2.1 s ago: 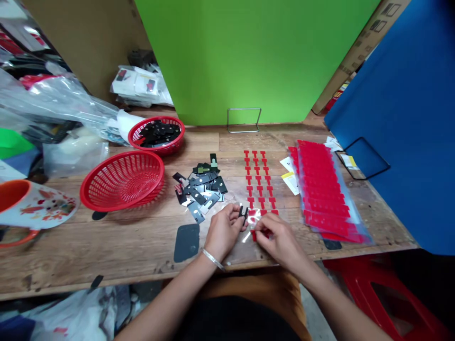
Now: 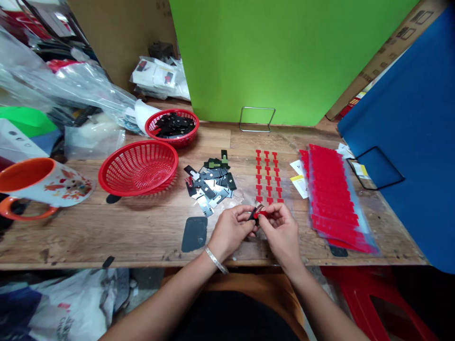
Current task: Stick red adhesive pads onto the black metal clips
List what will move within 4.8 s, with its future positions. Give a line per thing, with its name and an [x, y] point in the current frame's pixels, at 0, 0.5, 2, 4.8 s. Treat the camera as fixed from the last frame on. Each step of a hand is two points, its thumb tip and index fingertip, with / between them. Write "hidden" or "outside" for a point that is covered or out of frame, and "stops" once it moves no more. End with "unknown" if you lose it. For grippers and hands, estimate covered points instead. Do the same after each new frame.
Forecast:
right hand: [261, 215]/[267, 213] [261, 215]/[265, 213] [266, 208]/[283, 193] [284, 217]/[279, 215]

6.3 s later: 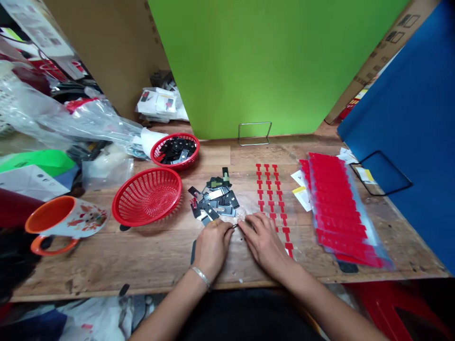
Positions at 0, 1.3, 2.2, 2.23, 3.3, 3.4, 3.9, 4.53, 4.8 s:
black metal clip: [235, 225] [265, 223] [263, 223] [263, 223] [265, 227] [265, 227] [266, 225] stops
red adhesive pad: hidden [276, 230] [286, 230] [286, 229] [273, 227] [273, 227] [272, 226] stops
left hand: [233, 229]/[235, 229] [269, 225]/[265, 225] [267, 225]/[264, 224] [268, 227]/[264, 224] [274, 236]/[272, 225] [274, 236]/[272, 224] [275, 236]/[272, 225] [272, 229]/[270, 223] [276, 230]/[272, 224]
right hand: [249, 235]/[238, 222] [283, 229]/[278, 230] [289, 230]/[290, 229] [288, 230]/[290, 229] [274, 229]/[275, 226] [274, 229]/[275, 226] [273, 229]/[274, 226] [277, 228]/[276, 228] [278, 222]/[279, 224]

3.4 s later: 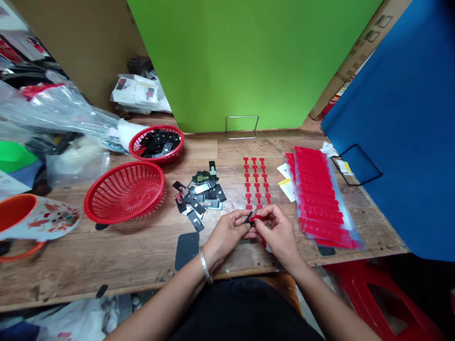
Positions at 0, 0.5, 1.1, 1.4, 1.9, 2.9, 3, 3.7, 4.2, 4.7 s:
black metal clip: hidden hidden hidden hidden hidden hidden hidden hidden [207, 201] [227, 202]
left hand: [258, 227]/[256, 215] [258, 226]/[257, 216] [256, 220]/[255, 214] [259, 220]/[256, 215] [259, 221]/[258, 216] [259, 222]/[261, 220] [256, 219]/[257, 224] [183, 155]/[184, 151] [212, 203]/[211, 203] [227, 204]/[219, 197]
right hand: [258, 220]/[260, 217] [258, 220]/[259, 217] [260, 218]/[260, 218] [262, 213]/[263, 215] [260, 213]/[263, 216] [259, 213]/[258, 222] [257, 215]/[256, 224] [264, 222]/[262, 223] [264, 221]/[262, 223] [249, 217]/[247, 209]

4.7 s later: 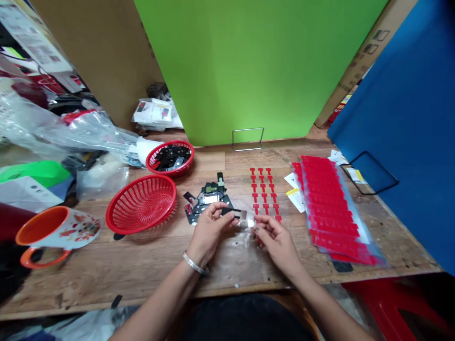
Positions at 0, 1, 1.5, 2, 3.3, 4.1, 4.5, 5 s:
black metal clip: [235, 213] [250, 226] [266, 226] stops
red adhesive pad: hidden [282, 232] [282, 233] [286, 238] [273, 227] [270, 226] stops
left hand: [235, 214]/[228, 208] [251, 229]/[249, 230] [271, 227]/[264, 225] [271, 227]/[264, 225] [274, 236]/[269, 225] [271, 230]/[269, 225] stops
right hand: [258, 228]/[255, 220] [291, 238]/[287, 239] [287, 232]/[283, 232] [293, 233]/[291, 236] [273, 230]/[276, 226] [272, 229]/[273, 228] [275, 223]/[278, 224] [273, 222]/[277, 224]

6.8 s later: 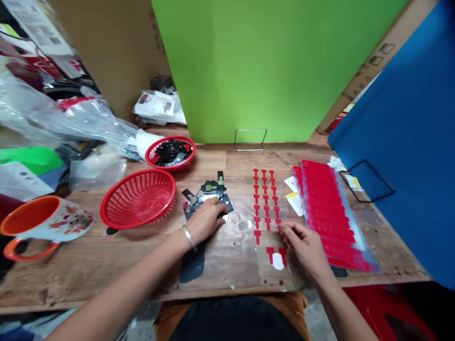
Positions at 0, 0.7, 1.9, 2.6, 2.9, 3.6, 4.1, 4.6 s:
black metal clip: hidden [225, 216] [240, 232] [241, 228] [257, 233] stops
red adhesive pad: [270, 254] [270, 254] [270, 254] [270, 254] [270, 254] [273, 255] [270, 239] [264, 234]
left hand: [226, 221]/[228, 217] [226, 219]/[227, 216] [237, 234]/[239, 234] [236, 231]/[238, 230] [260, 236]/[255, 237] [259, 234]/[253, 235] [262, 240]/[257, 232] [264, 241]/[258, 230]
right hand: [284, 228]/[280, 228] [278, 234]/[273, 235] [266, 233]/[258, 225] [274, 231]/[267, 221] [276, 248]/[274, 250] [278, 250]/[277, 256] [270, 240]/[277, 237] [264, 237]/[268, 233]

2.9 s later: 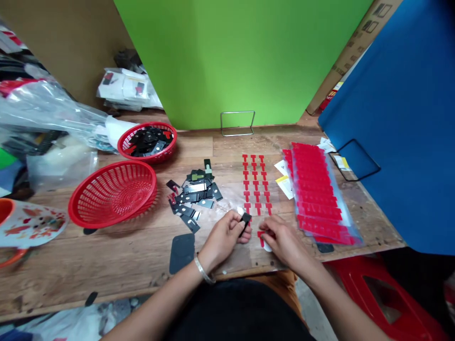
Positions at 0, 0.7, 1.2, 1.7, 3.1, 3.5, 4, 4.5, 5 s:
red adhesive pad: [261, 238] [262, 240] [257, 225] [252, 221] [250, 218] [251, 221] [250, 223] hidden hidden
left hand: [248, 223]/[244, 224] [248, 220]/[242, 222] [251, 226]/[246, 218] [252, 228]/[247, 217] [252, 222]/[251, 219] [254, 224]/[252, 220] [255, 227]/[252, 221] [254, 228]/[251, 229] [147, 133]/[150, 133]
right hand: [266, 232]/[264, 234] [268, 234]/[266, 240] [258, 226]/[265, 222] [252, 224]/[256, 219] [257, 222]/[255, 221] [257, 216]/[258, 217] [254, 216]/[264, 212] [249, 220]/[250, 225] [259, 219]/[255, 219]

